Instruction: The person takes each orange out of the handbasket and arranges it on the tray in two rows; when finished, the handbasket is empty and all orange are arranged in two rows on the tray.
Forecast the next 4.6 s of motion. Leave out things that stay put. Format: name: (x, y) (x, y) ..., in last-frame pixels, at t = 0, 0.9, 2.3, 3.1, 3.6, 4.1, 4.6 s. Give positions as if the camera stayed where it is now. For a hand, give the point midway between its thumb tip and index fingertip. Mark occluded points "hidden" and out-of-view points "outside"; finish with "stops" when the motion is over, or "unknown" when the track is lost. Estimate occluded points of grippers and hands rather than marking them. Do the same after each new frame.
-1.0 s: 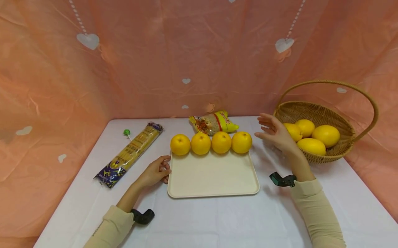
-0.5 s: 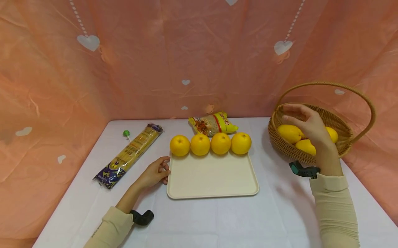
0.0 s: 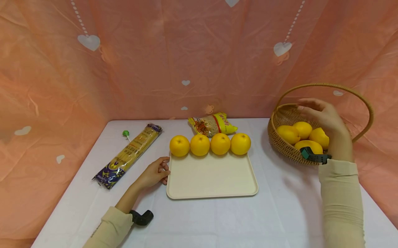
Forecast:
yellow orange: (288, 134) (288, 134) (285, 136) (295, 127) (300, 118) (278, 117) (226, 132)
right hand: (297, 105) (304, 108) (281, 135) (295, 124) (300, 114) (280, 112) (224, 129)

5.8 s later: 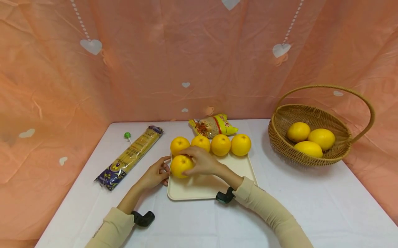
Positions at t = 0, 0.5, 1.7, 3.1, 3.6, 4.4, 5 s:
right hand: (177, 164) (176, 162) (178, 162) (233, 130) (270, 118) (299, 104) (306, 112)

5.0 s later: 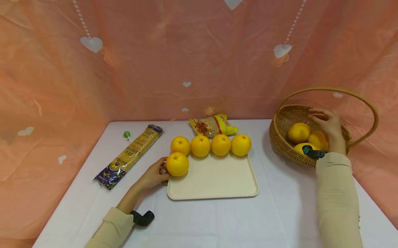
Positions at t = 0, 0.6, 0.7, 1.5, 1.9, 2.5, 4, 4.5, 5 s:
yellow orange: (299, 133) (299, 133) (300, 133) (298, 126) (296, 124) (286, 123) (201, 161) stops
right hand: (306, 113) (294, 131) (294, 130) (295, 123) (296, 121) (287, 116) (198, 161) stops

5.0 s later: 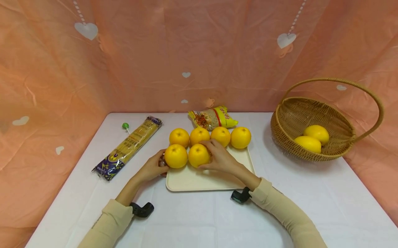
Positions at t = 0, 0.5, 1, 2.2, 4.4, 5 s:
yellow orange: (317, 135) (317, 135) (317, 135) (317, 135) (312, 112) (299, 114)
right hand: (197, 156) (205, 149) (242, 130) (314, 101) (309, 108) (302, 109)

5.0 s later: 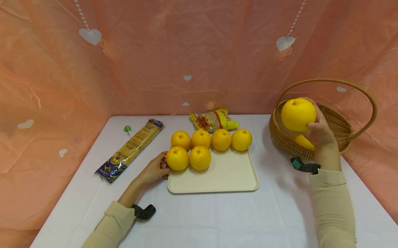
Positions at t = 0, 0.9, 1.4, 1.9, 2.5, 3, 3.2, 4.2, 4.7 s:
yellow orange: (298, 115) (233, 148) (224, 158) stops
right hand: (301, 111) (231, 147) (221, 158) (220, 159) (226, 149) (259, 127) (276, 120) (313, 107) (318, 109)

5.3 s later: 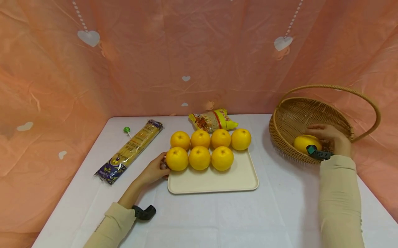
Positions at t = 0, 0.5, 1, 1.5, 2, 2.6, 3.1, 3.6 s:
yellow orange: (307, 144) (305, 143) (302, 134) (299, 124) (277, 126) (250, 147) (245, 154) (244, 154)
right hand: (304, 128) (299, 142) (297, 132) (296, 122) (271, 124) (245, 146) (239, 155) (238, 157)

